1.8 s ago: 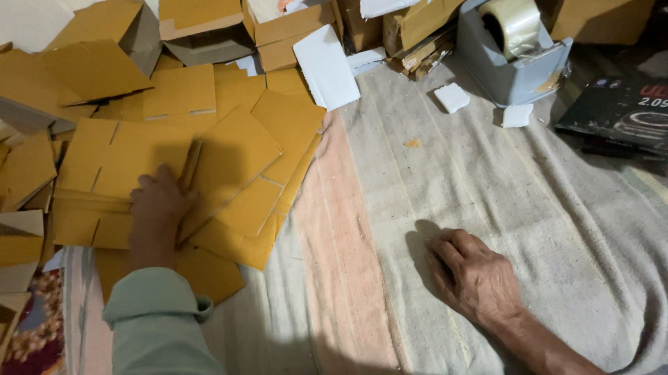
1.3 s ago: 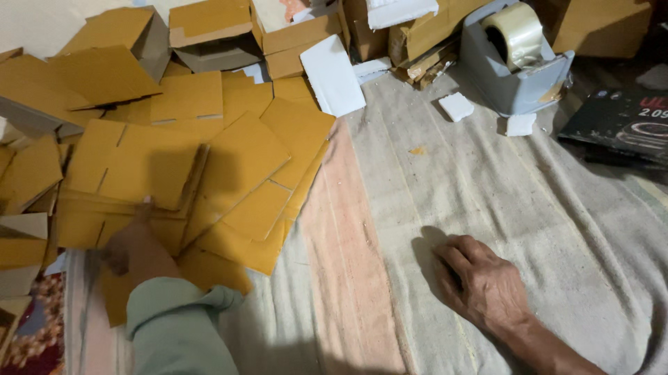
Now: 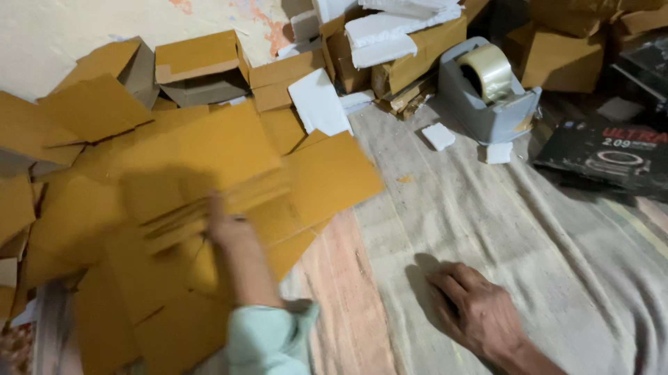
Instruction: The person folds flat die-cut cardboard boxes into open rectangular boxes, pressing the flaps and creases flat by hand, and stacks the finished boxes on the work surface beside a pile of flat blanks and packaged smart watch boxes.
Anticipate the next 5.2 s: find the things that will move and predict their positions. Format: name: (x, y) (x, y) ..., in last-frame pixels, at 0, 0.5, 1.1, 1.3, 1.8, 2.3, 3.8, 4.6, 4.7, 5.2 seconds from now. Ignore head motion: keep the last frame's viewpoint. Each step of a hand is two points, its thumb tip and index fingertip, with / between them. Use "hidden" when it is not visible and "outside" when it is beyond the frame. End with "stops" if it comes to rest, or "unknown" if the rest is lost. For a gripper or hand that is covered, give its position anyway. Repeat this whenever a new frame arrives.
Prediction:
stack of flat yellow cardboard blanks: (204, 167) (392, 191) (412, 205) (412, 205) (412, 205) (412, 205) hidden hidden hidden hidden
bunch of flat yellow cardboard blanks: (237, 215) (237, 215) (263, 236) (267, 234) (148, 213) (484, 222) stops
fanned bunch of flat yellow cardboard blanks: (151, 300) (151, 300) (151, 300) (151, 300) (151, 300) (151, 300) (151, 300) (135, 287) (100, 309) (307, 211)
left hand: (209, 187)/(205, 180) (394, 238)/(405, 240) (257, 252)/(202, 275) (268, 250)/(236, 249) (106, 284)/(80, 282) (264, 240)/(225, 242) (309, 299)/(311, 291) (194, 279)/(185, 277) (162, 301)/(147, 299) (272, 260)/(267, 250)
right hand: (438, 296)/(434, 278) (464, 318)/(461, 297) (460, 319)/(456, 299) (461, 319)/(457, 301) (459, 314)/(457, 299) (457, 317)/(452, 297) (499, 267)/(499, 256) (468, 267)/(477, 243) (466, 268)/(474, 245) (480, 277)/(467, 292)

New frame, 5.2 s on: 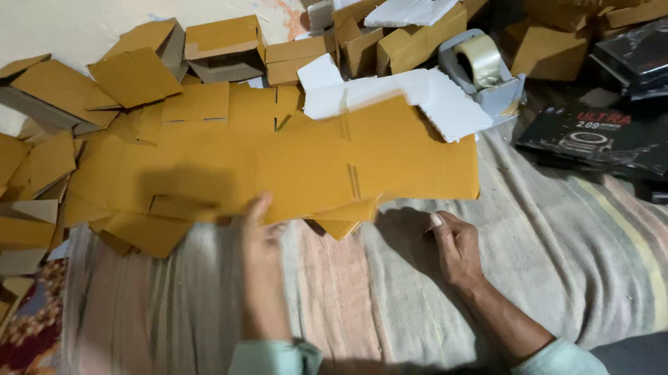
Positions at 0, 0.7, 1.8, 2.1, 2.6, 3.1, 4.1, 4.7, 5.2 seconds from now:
fanned bunch of flat yellow cardboard blanks: (303, 172) (346, 187) (404, 168) (409, 170) (404, 181) (404, 193) (408, 182) (398, 145) (370, 95)
left hand: (263, 195)/(262, 190) (288, 226)/(279, 211) (457, 222)/(467, 205) (430, 257)/(437, 273) (290, 165)/(288, 175) (330, 224)/(297, 218) (349, 199)/(304, 184) (399, 211)/(393, 173) (409, 165)/(383, 133)
right hand: (433, 215)/(426, 233) (448, 240)/(462, 197) (483, 180)/(500, 186) (503, 215)/(567, 186) (507, 170)/(545, 141) (529, 188)/(565, 164) (479, 209)/(510, 178) (493, 130)/(491, 120) (456, 125)/(461, 111)

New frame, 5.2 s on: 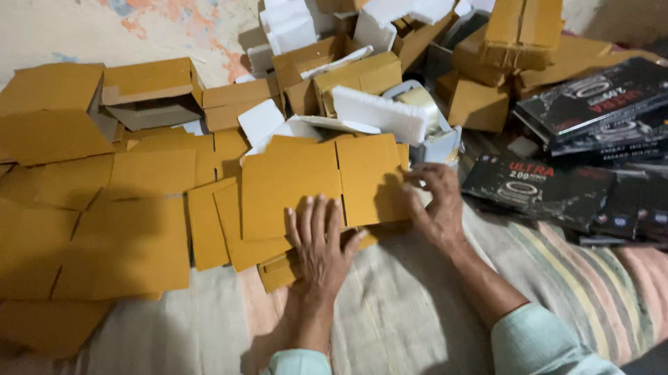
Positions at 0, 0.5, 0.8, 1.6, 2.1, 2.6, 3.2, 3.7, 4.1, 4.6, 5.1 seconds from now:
fanned bunch of flat yellow cardboard blanks: (318, 190) (313, 186) (311, 186) (309, 182) (298, 187) stops
yellow cardboard folding box: hidden hidden hidden hidden (337, 260) outside outside outside (370, 363) (368, 353) (377, 344)
white foam sheet: (379, 115) (335, 98) (347, 115) stops
left hand: (364, 232)/(334, 201) (327, 220)/(308, 203) (234, 236)/(196, 235) (249, 211)/(220, 213) (246, 298)/(239, 279) outside/(248, 329) outside outside outside (327, 360)/(271, 324) (340, 372)/(324, 322)
right hand: (408, 192)/(411, 175) (346, 119)/(351, 87) (388, 181)/(395, 157) (394, 179)/(402, 162) (442, 232)/(434, 220) (453, 310)/(445, 261) outside outside outside/(413, 366) (436, 353)/(447, 307) outside/(359, 320)

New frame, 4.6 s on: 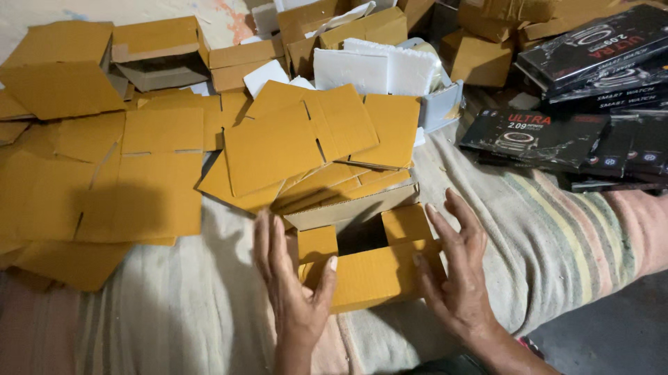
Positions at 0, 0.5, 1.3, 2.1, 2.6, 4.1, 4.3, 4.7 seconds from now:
left hand: (328, 263)/(278, 226) (339, 278)/(325, 239) (397, 225)/(383, 202) (392, 218)/(379, 212) (366, 229)/(350, 216) (342, 231)/(333, 228) (339, 228)/(332, 232) (337, 224)/(329, 231)
right hand: (424, 258)/(433, 208) (337, 301)/(356, 230) (402, 249)/(405, 202) (405, 254)/(407, 205) (381, 255)/(382, 208) (347, 237)/(355, 227) (346, 227)/(360, 225) (349, 222)/(360, 215)

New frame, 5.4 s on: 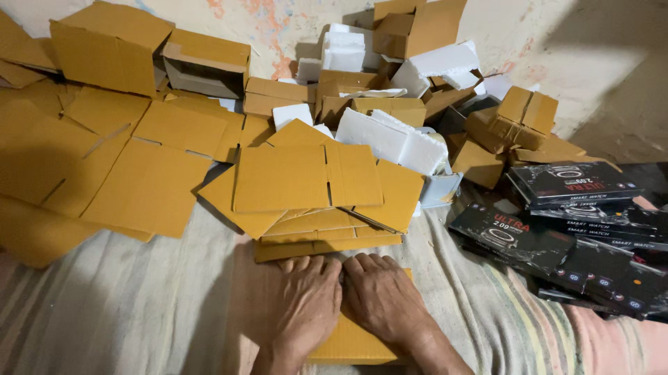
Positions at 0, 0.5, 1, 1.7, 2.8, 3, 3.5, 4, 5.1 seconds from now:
left hand: (337, 279)/(331, 275) (336, 269)/(328, 275) (336, 272)/(325, 273) (330, 274)/(322, 274) (324, 373)/(304, 304) (343, 361)/(327, 309) (310, 352)/(294, 308) (331, 360)/(312, 302) (332, 300)/(334, 257)
right hand: (345, 285)/(354, 276) (361, 274)/(368, 270) (357, 276)/(365, 275) (371, 266)/(380, 272) (379, 337)/(393, 285) (369, 345)/(378, 297) (388, 352)/(404, 306) (384, 347)/(396, 299) (349, 298)/(346, 264)

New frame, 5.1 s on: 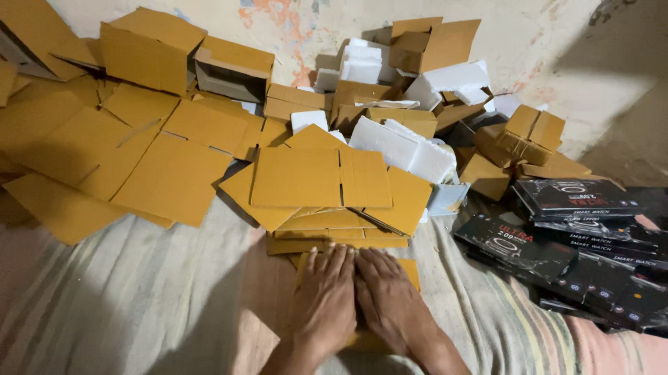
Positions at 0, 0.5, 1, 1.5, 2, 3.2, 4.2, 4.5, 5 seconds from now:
yellow cardboard folding box: (355, 300) (351, 304) (359, 309) (355, 308) (359, 311) (359, 314) (356, 311) stops
left hand: (341, 290)/(344, 251) (326, 252)/(318, 248) (344, 266)/(337, 261) (337, 262)/(334, 263) (337, 261)/(327, 260) (359, 369)/(348, 287) (247, 324)/(255, 311) (304, 290)/(298, 269) (319, 274)/(312, 258)
right hand: (358, 287)/(356, 256) (374, 268)/(383, 269) (369, 271)/(379, 270) (363, 290)/(368, 275) (394, 292)/(403, 279) (352, 335)/(359, 283) (441, 344)/(429, 309) (428, 300)/(422, 282) (426, 301)/(426, 274)

